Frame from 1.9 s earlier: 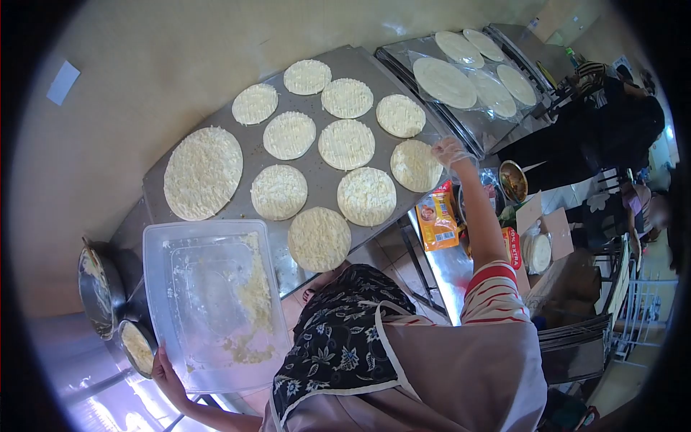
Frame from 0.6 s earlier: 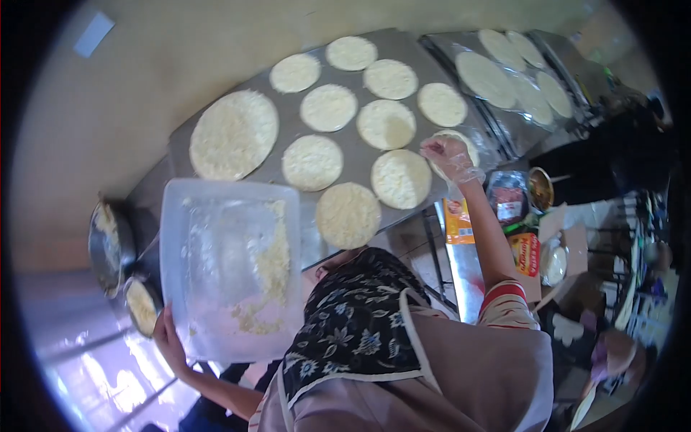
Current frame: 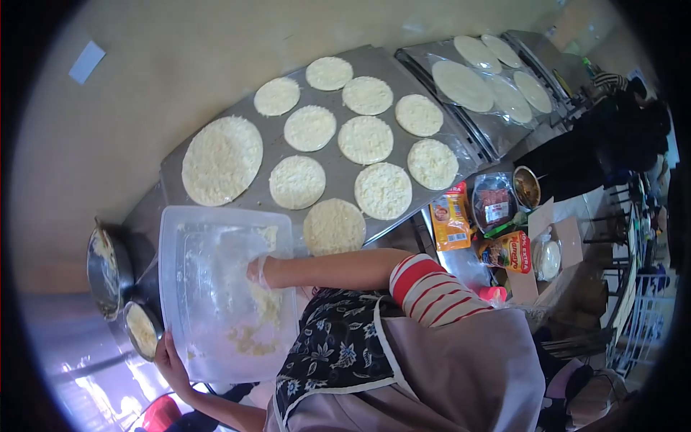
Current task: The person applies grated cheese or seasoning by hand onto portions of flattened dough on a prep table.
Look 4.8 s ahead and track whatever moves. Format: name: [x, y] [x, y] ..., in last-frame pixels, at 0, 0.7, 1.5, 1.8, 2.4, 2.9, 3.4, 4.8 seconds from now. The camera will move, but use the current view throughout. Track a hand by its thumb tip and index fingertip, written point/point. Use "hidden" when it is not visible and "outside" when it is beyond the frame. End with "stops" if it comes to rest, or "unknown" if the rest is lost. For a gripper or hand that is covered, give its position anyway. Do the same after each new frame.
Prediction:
right hand: [259, 281]/[261, 280] [294, 221]/[285, 219] [438, 149]/[437, 146] [445, 148]/[445, 147] [444, 166]/[446, 165] [425, 169]/[428, 167] [271, 239]/[266, 232] [250, 274]/[245, 268]

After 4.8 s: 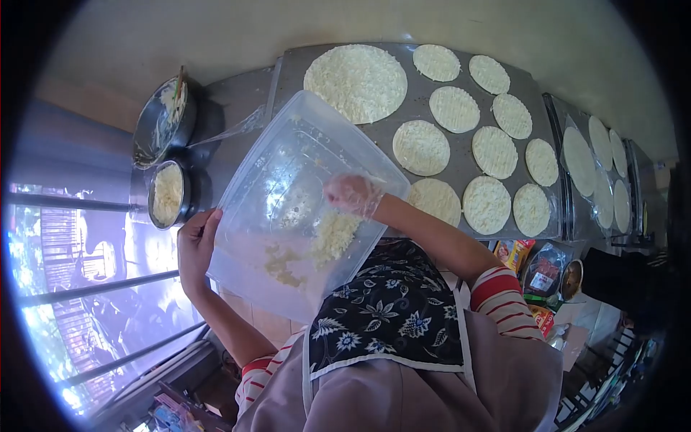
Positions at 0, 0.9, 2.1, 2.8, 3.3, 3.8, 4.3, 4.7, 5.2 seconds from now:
left hand: [217, 213]/[216, 215] [215, 219]/[216, 224] [213, 228]/[216, 230] [213, 226]/[218, 228] stops
right hand: [334, 202]/[332, 193] [324, 223]/[320, 217] [495, 128]/[493, 127] [484, 144]/[484, 143] [497, 162]/[495, 159] [512, 160]/[510, 158] [508, 150]/[506, 148] [501, 147]/[500, 145] [510, 139]/[511, 138]

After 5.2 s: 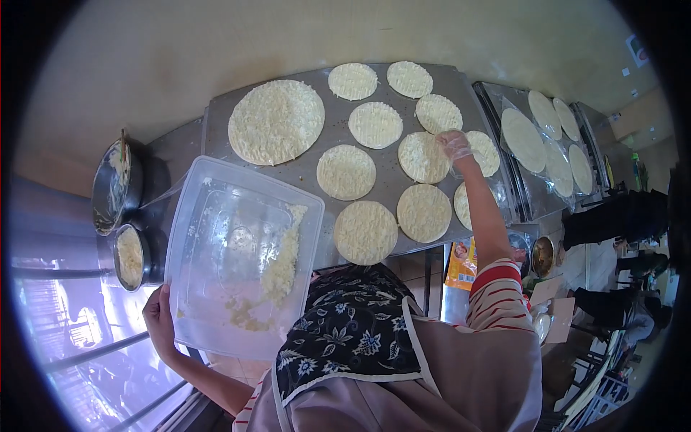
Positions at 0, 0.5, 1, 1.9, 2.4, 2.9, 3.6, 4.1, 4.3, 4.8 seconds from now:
right hand: [439, 140]/[440, 138] [290, 239]/[292, 235] [276, 268]/[278, 263] [399, 152]/[395, 148] [438, 140]/[440, 140] [447, 141]/[450, 142] [427, 162]/[421, 161] [373, 166]/[375, 162] [292, 225]/[287, 222] [280, 270]/[280, 268]

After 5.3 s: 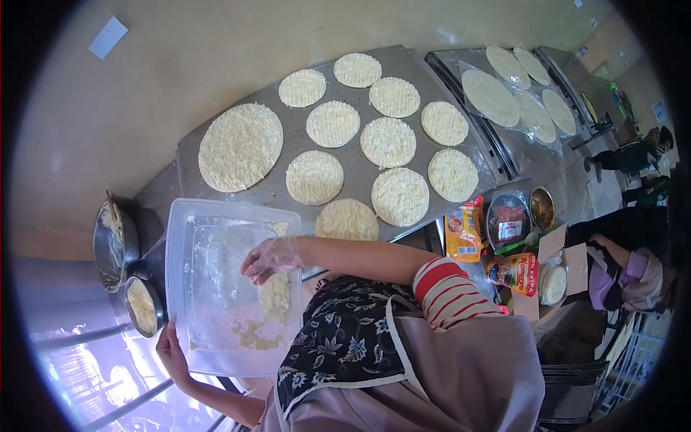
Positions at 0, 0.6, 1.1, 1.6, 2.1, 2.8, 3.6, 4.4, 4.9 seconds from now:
clear plastic tub of grated cheese: [233, 284] [231, 289] [230, 291] [232, 290] [234, 290] [223, 281] [198, 332] [226, 292] [231, 289]
right hand: [249, 272]/[245, 271] [405, 142]/[402, 140] [402, 150]/[401, 149] [394, 149]/[393, 147] [373, 125]/[370, 125] [275, 279]/[269, 265] [273, 297]/[275, 294] [308, 147]/[303, 149] [319, 106]/[318, 105]

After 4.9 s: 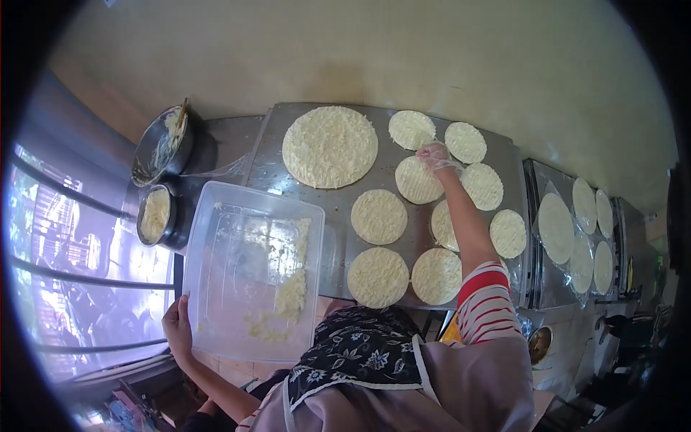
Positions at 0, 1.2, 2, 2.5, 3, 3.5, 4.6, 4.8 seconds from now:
clear plastic tub of grated cheese: [255, 268] [252, 269] [252, 267] [253, 266] [253, 267] [253, 267] [230, 281] [235, 270]
right hand: [418, 157]/[418, 155] [406, 179]/[405, 178] [434, 169]/[430, 168] [425, 179]/[424, 177] [417, 177]/[419, 179] [407, 176]/[406, 173] [285, 299]/[286, 297] [287, 291]/[283, 287]

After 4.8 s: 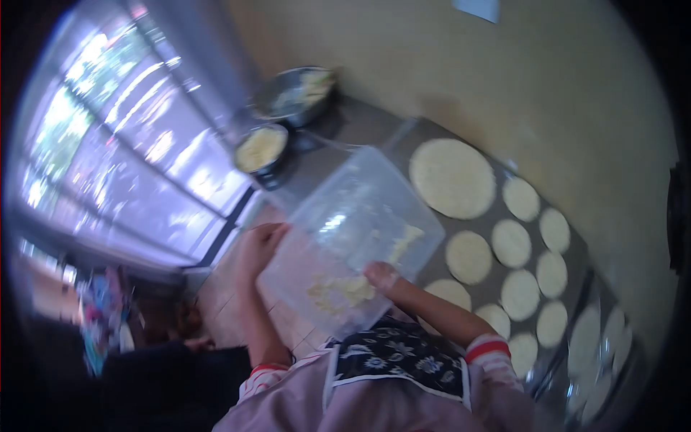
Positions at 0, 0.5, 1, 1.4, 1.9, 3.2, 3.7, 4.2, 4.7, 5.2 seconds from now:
clear plastic tub of grated cheese: [351, 238] [363, 243] [361, 242] [360, 242] [360, 243] [361, 243] [366, 242] [363, 246] stops
left hand: [285, 229]/[281, 230] [285, 225]/[284, 226] [286, 225]/[284, 229] [285, 225]/[284, 226] [285, 225]/[283, 230] [285, 225]/[285, 227] [294, 223]/[292, 220] [289, 225]/[289, 223] [291, 224]/[291, 221] [294, 224]/[295, 223]
right hand: [365, 280]/[364, 275] [453, 240]/[442, 233] [517, 233]/[517, 233] [527, 246]/[528, 245] [518, 251]/[518, 249] [507, 241]/[505, 238] [406, 253]/[407, 248] [344, 279]/[344, 276] [406, 251]/[391, 245] [528, 233]/[527, 230]

